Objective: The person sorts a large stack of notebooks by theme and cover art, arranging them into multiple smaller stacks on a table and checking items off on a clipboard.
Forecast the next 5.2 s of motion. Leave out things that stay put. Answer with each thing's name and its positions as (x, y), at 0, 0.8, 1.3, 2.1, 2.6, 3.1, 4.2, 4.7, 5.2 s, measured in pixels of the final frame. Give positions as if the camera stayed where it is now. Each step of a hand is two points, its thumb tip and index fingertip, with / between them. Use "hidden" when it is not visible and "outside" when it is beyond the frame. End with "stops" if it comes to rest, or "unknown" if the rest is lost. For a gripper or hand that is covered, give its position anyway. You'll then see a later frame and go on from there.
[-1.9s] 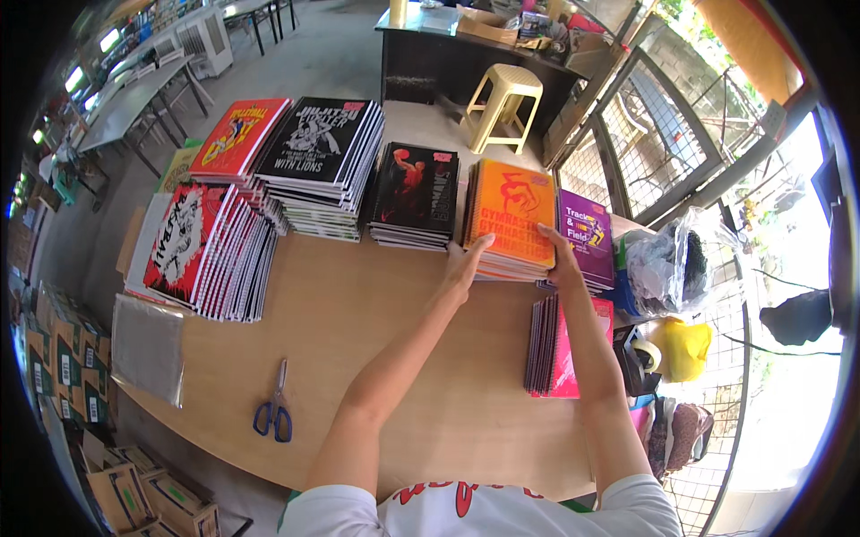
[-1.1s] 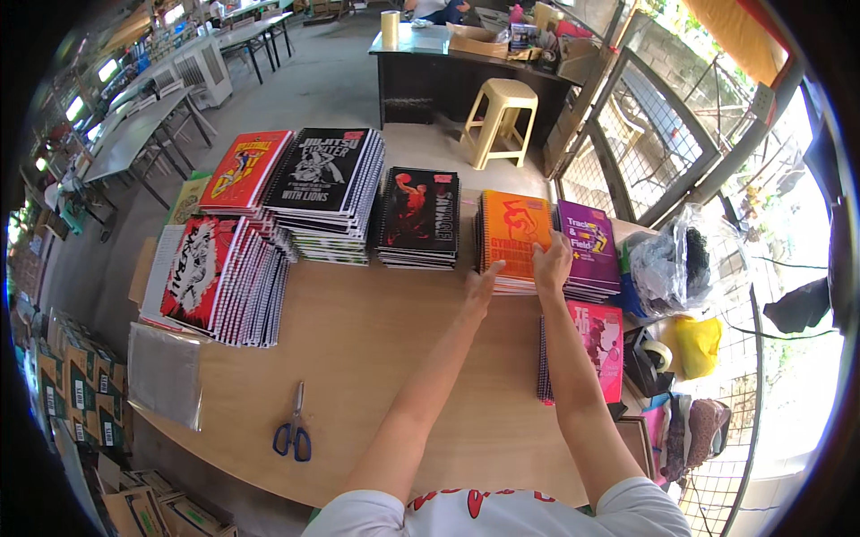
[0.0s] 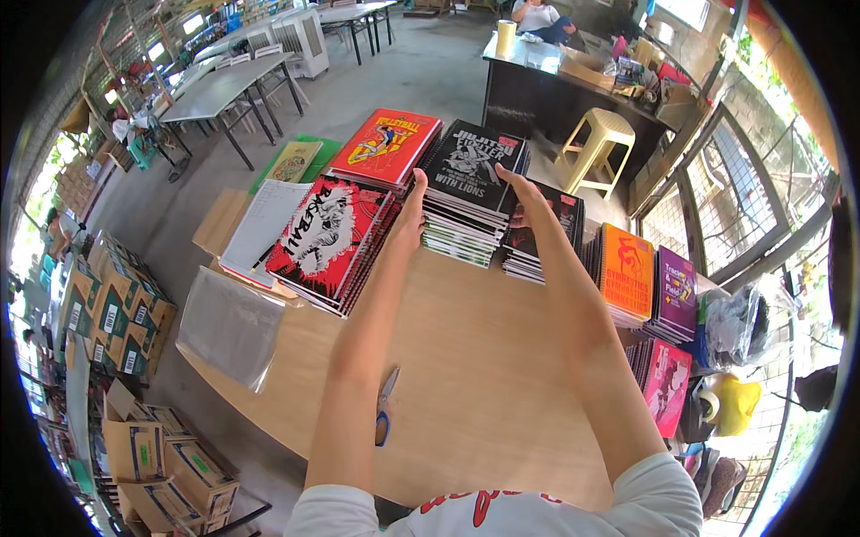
black jiujitsu notebook stack: (473, 169) (474, 174) (471, 195) (519, 359) (595, 370) (599, 365) (612, 363) stops
red baseball notebook stack: (329, 239) (329, 239) (329, 239) (329, 239) (329, 239) (329, 239) (334, 241) (338, 240) (362, 267)
left hand: (419, 168)/(420, 185) (449, 158)/(447, 188) (437, 225)/(438, 216) (464, 398)/(467, 383) (555, 391)/(548, 380) (581, 373)/(580, 375) (304, 235)/(316, 245) (324, 229)/(333, 241) (355, 264)/(369, 269)
right hand: (496, 167)/(505, 187) (501, 168)/(495, 181) (493, 189)/(501, 198) (552, 387)/(579, 350) (611, 382)/(621, 367) (615, 412)/(596, 406) (355, 224)/(341, 236) (373, 228)/(360, 232) (418, 274)/(414, 265)

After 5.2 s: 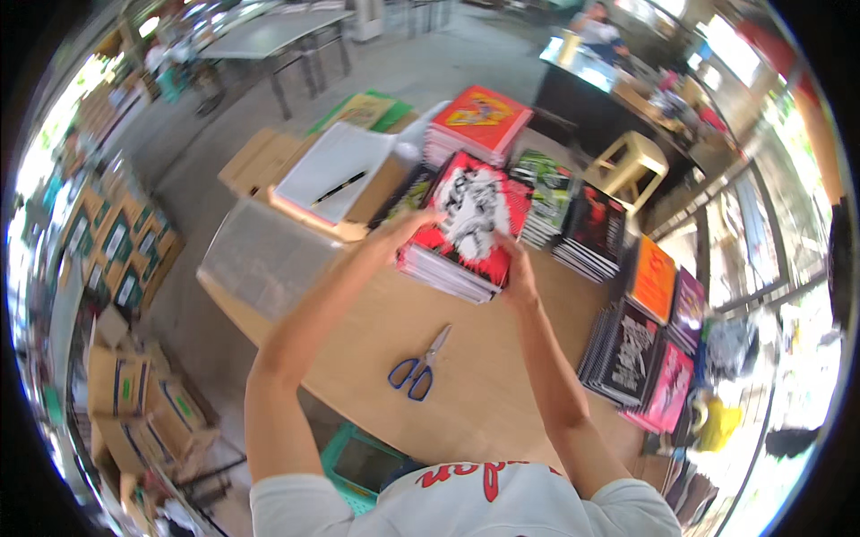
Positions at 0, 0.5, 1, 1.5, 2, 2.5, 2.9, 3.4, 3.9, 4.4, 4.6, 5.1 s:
red baseball notebook stack: (470, 219) (576, 322) (582, 324) (573, 321) stops
red-orange volleyball notebook stack: (480, 121) (480, 121) (480, 121) (480, 121) (487, 124) (487, 126) (491, 132) (491, 135) (512, 250) (499, 274) (505, 269) (513, 263)
left hand: (457, 217)/(458, 225) (548, 314)/(542, 317) (553, 318)/(538, 315) (432, 109)/(421, 130) (467, 111)/(464, 127) (461, 114)/(461, 130) (462, 119)/(458, 135) (458, 129)/(455, 146) (475, 258)/(464, 255) (469, 283)/(463, 275) (466, 277)/(458, 265) (488, 355)/(466, 331)
right hand: (506, 239)/(500, 231) (582, 332)/(579, 325) (583, 329)/(610, 306) (521, 130)/(518, 153) (508, 120)/(504, 141) (505, 126)/(498, 141) (506, 132)/(511, 156) (506, 140)/(502, 147) (530, 279)/(532, 264) (516, 295)/(517, 284) (514, 283)/(518, 274) (571, 385)/(563, 386)

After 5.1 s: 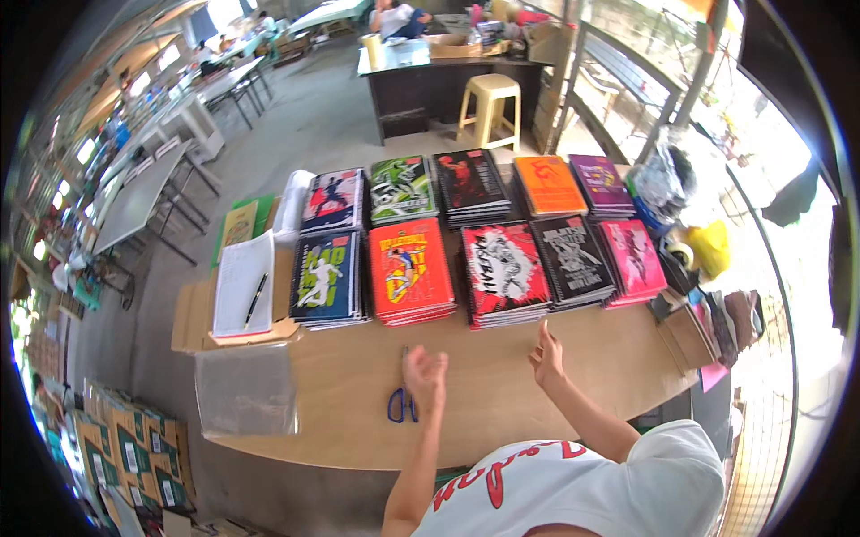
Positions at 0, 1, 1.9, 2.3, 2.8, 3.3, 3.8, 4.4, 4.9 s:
blue-handled scissors: (402, 393) (409, 392) (666, 368) stops
left hand: (444, 350)/(417, 344) (431, 410)/(383, 392) (553, 398)/(546, 369) (499, 401)/(480, 382) (328, 428)/(303, 425) (234, 419)/(212, 417) (218, 309)/(212, 300) (213, 319)/(206, 316) (222, 308)/(215, 303)
right hand: (535, 321)/(534, 325) (481, 397)/(483, 383) (687, 339)/(701, 313) (682, 319)/(688, 302) (547, 331)/(544, 317) (244, 332)/(245, 305) (263, 330)/(246, 310) (230, 341)/(228, 336) (283, 318)/(283, 317)

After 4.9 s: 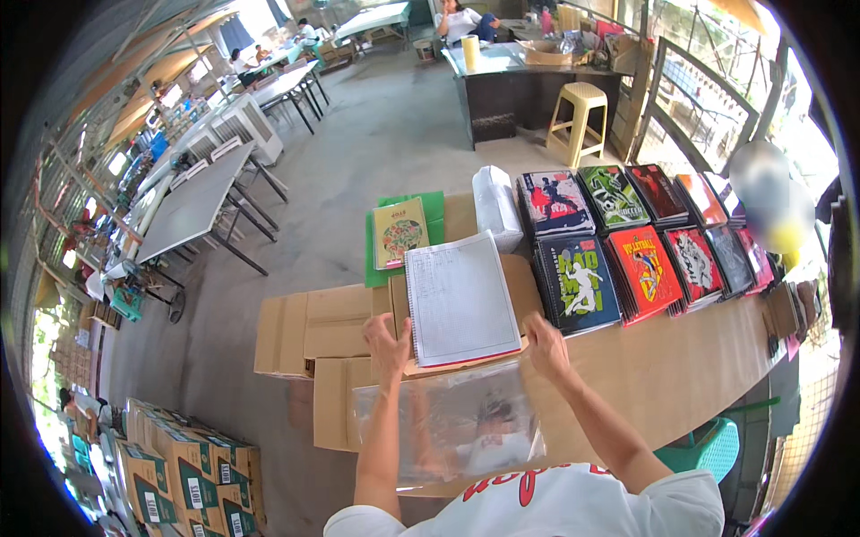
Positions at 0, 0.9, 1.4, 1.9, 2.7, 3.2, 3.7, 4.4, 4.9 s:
black pen: hidden (469, 215) (499, 260) (532, 312) (617, 347) (567, 351) (522, 320) (514, 323) (473, 246)
open white grid-paper spiral notebook: (461, 301) (405, 213) (442, 302) (445, 303) (445, 303) (445, 303) (446, 304) (426, 272) (403, 201)
flat brown cardboard box: (468, 320) (468, 320) (468, 320) (468, 320) (468, 320) (468, 320) (456, 321) (428, 298) (405, 222)
small yellow floral notebook: (400, 234) (400, 234) (400, 234) (400, 234) (381, 183) (529, 399) stops
left hand: (408, 324)/(388, 318) (375, 236)/(366, 223) (441, 352)/(435, 347) (383, 266)/(381, 250) (364, 193)/(360, 182) (511, 383)/(488, 358) (400, 327)/(400, 326) (374, 294)/(376, 291) (358, 217)/(361, 224)
right hand: (527, 328)/(528, 327) (443, 220)/(449, 211) (460, 268)/(456, 258) (505, 300)/(513, 285) (592, 347)/(597, 333) (540, 347)/(554, 324) (496, 319)/(535, 304) (475, 296)/(490, 292) (436, 218)/(450, 231)

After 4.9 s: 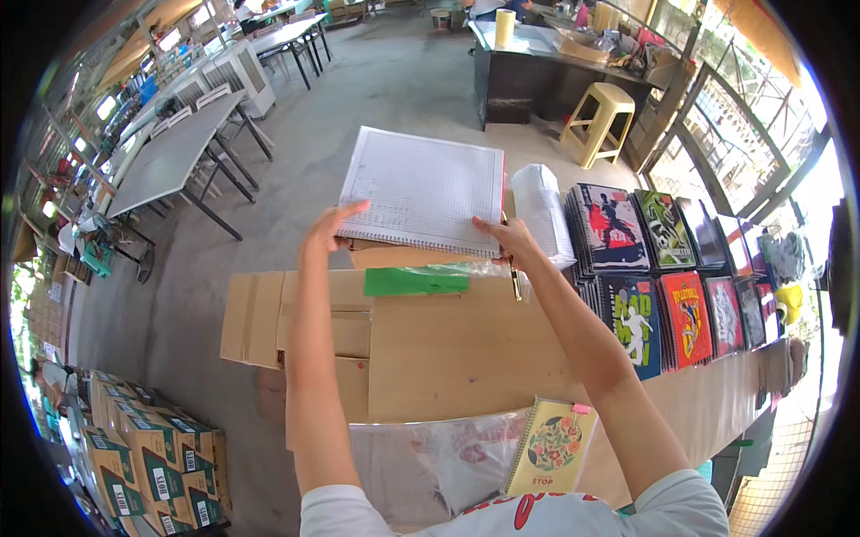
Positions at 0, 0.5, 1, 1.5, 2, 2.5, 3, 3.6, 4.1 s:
black pen: (512, 266) (486, 242) (478, 265) (424, 216) (436, 235) stops
open white grid-paper spiral notebook: (423, 191) (410, 216) (429, 216) (431, 224) stops
flat brown cardboard box: (423, 219) (412, 236) (433, 239) stops
small yellow floral notebook: (552, 448) (552, 448) (552, 448) (552, 448) (552, 447) (563, 452) (543, 442) (457, 345) (495, 360)
clear plastic sleeves: (437, 467) (437, 467) (437, 467) (437, 467) (447, 474) (440, 427) (449, 361) (443, 354) (434, 361)
left hand: (361, 206)/(362, 212) (363, 227)/(346, 222) (377, 244)/(347, 236) (357, 409)/(318, 396) (451, 446)/(444, 419) (410, 391)/(403, 384) (454, 300)/(460, 285) (354, 350)/(344, 343) (320, 388)/(337, 346)
right hand: (469, 223)/(480, 238) (470, 246)/(490, 233) (489, 272)/(495, 261) (436, 235)/(426, 204) (534, 452)/(512, 445) (554, 459)/(547, 447) (550, 422)/(546, 396) (440, 327)/(424, 303) (483, 326)/(462, 305)

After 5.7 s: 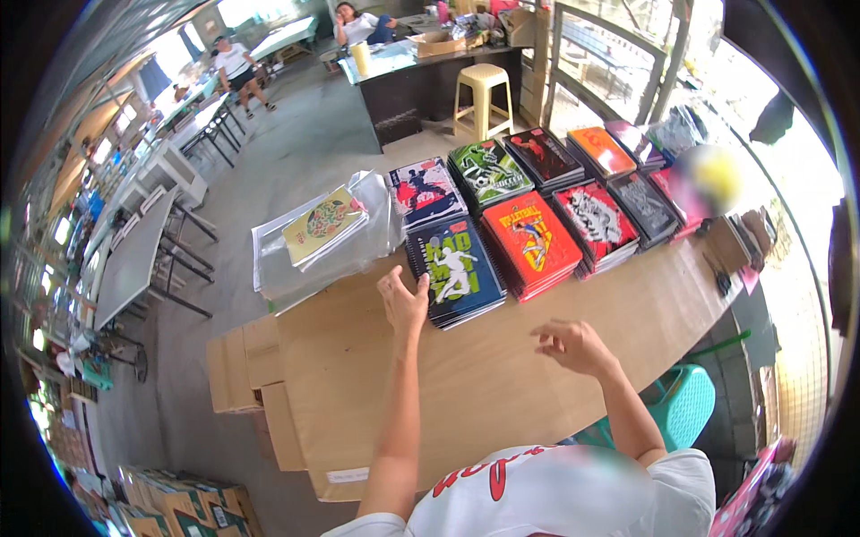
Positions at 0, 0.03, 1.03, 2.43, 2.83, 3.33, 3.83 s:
navy, white and pink martial arts notebook: (426, 191) (426, 191) (408, 215) (576, 330) (579, 325) hidden hidden
single red-orange volleyball notebook: (531, 238) (531, 238) (531, 238) (531, 238) (532, 237) (588, 318) hidden
green soccer notebook: (489, 170) (489, 170) (489, 170) (489, 170) (488, 174) (608, 202) (561, 344)
left hand: (422, 276)/(396, 268) (423, 270)/(395, 263) (436, 294)/(403, 300) (544, 344)/(523, 337) (520, 252)/(498, 250) (572, 333)/(547, 331) (550, 369)/(520, 356)
right hand: (538, 350)/(534, 336) (544, 335)/(540, 321) (391, 222)/(380, 225) (592, 300)/(585, 277) (491, 181)/(460, 182) (621, 183)/(612, 167) (582, 330)/(578, 304)

